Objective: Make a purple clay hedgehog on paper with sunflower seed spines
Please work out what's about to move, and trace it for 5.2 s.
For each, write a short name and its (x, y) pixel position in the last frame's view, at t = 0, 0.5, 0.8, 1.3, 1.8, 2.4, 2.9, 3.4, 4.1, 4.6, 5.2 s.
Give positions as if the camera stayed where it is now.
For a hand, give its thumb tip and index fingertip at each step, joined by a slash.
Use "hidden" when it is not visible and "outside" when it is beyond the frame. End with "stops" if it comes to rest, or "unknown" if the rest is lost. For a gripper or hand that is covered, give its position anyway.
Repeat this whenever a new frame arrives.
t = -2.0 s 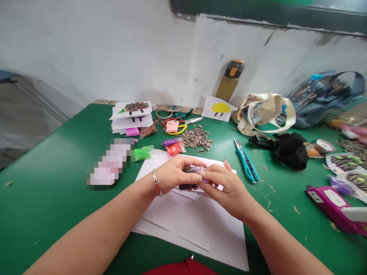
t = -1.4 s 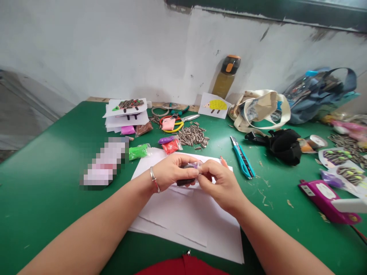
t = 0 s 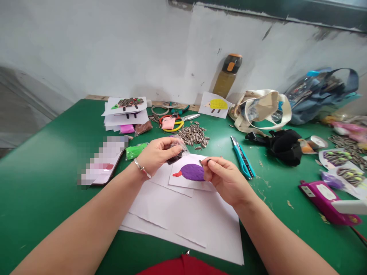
small plastic bag of black clay: (175, 154) (168, 146) (166, 143) (157, 153) stops
small piece of black clay: (208, 162) (206, 163) (203, 164) (198, 169) (196, 167) (193, 165) (193, 165) (193, 166) (189, 162) (191, 165) (193, 166)
left hand: (188, 146)/(186, 147) (175, 145)/(173, 140) (169, 147)/(168, 137) (200, 172)/(206, 161) (195, 169)/(199, 168) (197, 167)/(193, 179) (198, 168)/(194, 173) (200, 169)/(194, 172) (195, 164)/(191, 170) (198, 167)/(192, 172) (198, 167)/(193, 174)
right hand: (208, 161)/(203, 163) (207, 162)/(202, 164) (204, 164)/(200, 166) (200, 167)/(199, 181) (193, 162)/(198, 181) (197, 169)/(189, 169) (197, 167)/(190, 167) (197, 168)/(188, 170) (193, 167)/(187, 169) (195, 166)/(188, 168) (196, 167)/(191, 171)

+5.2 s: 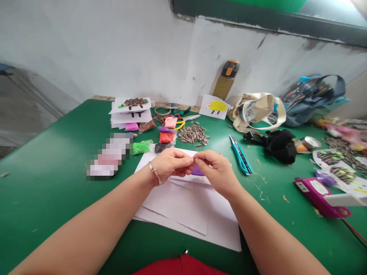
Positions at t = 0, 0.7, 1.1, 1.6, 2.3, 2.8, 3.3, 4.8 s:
left hand: (199, 158)/(194, 166) (198, 159)/(192, 163) (197, 164)/(193, 166) (199, 158)/(194, 164) (200, 160)/(195, 163) (199, 157)/(196, 166) (198, 157)/(193, 161) (195, 152)/(190, 156)
right hand: (197, 160)/(193, 164) (195, 162)/(192, 162) (197, 163)/(196, 165) (197, 160)/(192, 162) (193, 161)/(193, 159) (196, 162)/(190, 162) (198, 160)/(189, 160) (203, 157)/(198, 158)

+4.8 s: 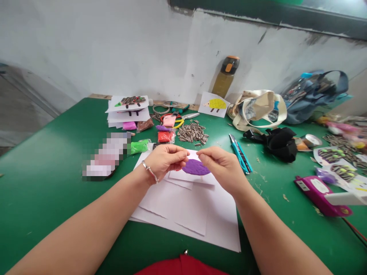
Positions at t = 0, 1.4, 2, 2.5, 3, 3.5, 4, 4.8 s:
small piece of black clay: (188, 154) (193, 159) (193, 158) (192, 159) (193, 160) (192, 159) (191, 156) (186, 151)
left hand: (194, 152)/(188, 155) (197, 160)/(192, 165) (197, 159)/(193, 163) (195, 162)/(193, 166) (196, 162)/(193, 165) (194, 158)/(191, 162) (195, 155)/(190, 161) (190, 149)/(184, 154)
right hand: (202, 156)/(196, 157) (198, 161)/(195, 165) (197, 156)/(197, 164) (194, 156)/(196, 170) (195, 164)/(195, 169) (195, 164)/(191, 166) (196, 153)/(195, 167) (193, 161)/(197, 164)

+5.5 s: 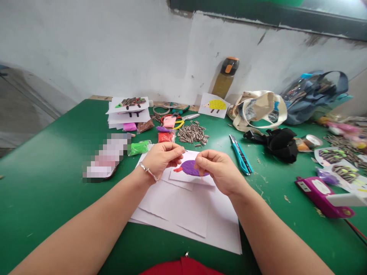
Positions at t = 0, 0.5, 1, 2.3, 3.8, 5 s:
right hand: (196, 159)/(197, 163) (195, 159)/(194, 162) (198, 155)/(200, 162) (194, 162)/(194, 168) (178, 167)/(178, 172) (185, 171)/(178, 172)

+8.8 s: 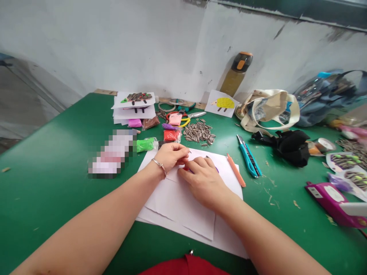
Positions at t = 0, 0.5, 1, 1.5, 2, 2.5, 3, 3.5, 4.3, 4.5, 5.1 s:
small piece of black clay: (190, 151) (190, 152) (190, 153) (189, 153) (190, 153) (190, 154) (195, 152) (202, 155) (200, 153) (202, 154) (204, 153)
left hand: (194, 150)/(188, 153) (194, 152)/(190, 154) (194, 152)/(190, 155) (191, 152)/(190, 155) (191, 152)/(190, 155) (192, 151)/(190, 155) (201, 149)/(194, 155) (210, 156)/(203, 162) (206, 155)/(201, 157) (208, 156)/(203, 159) (204, 147)/(199, 157)
right hand: (189, 176)/(183, 175) (191, 176)/(182, 172) (196, 172)/(186, 169) (193, 177)/(186, 179) (194, 174)/(187, 176) (199, 170)/(190, 171) (201, 158)/(195, 154) (205, 157)/(199, 161) (208, 158)/(198, 154) (206, 159)/(199, 154) (210, 155)/(206, 159)

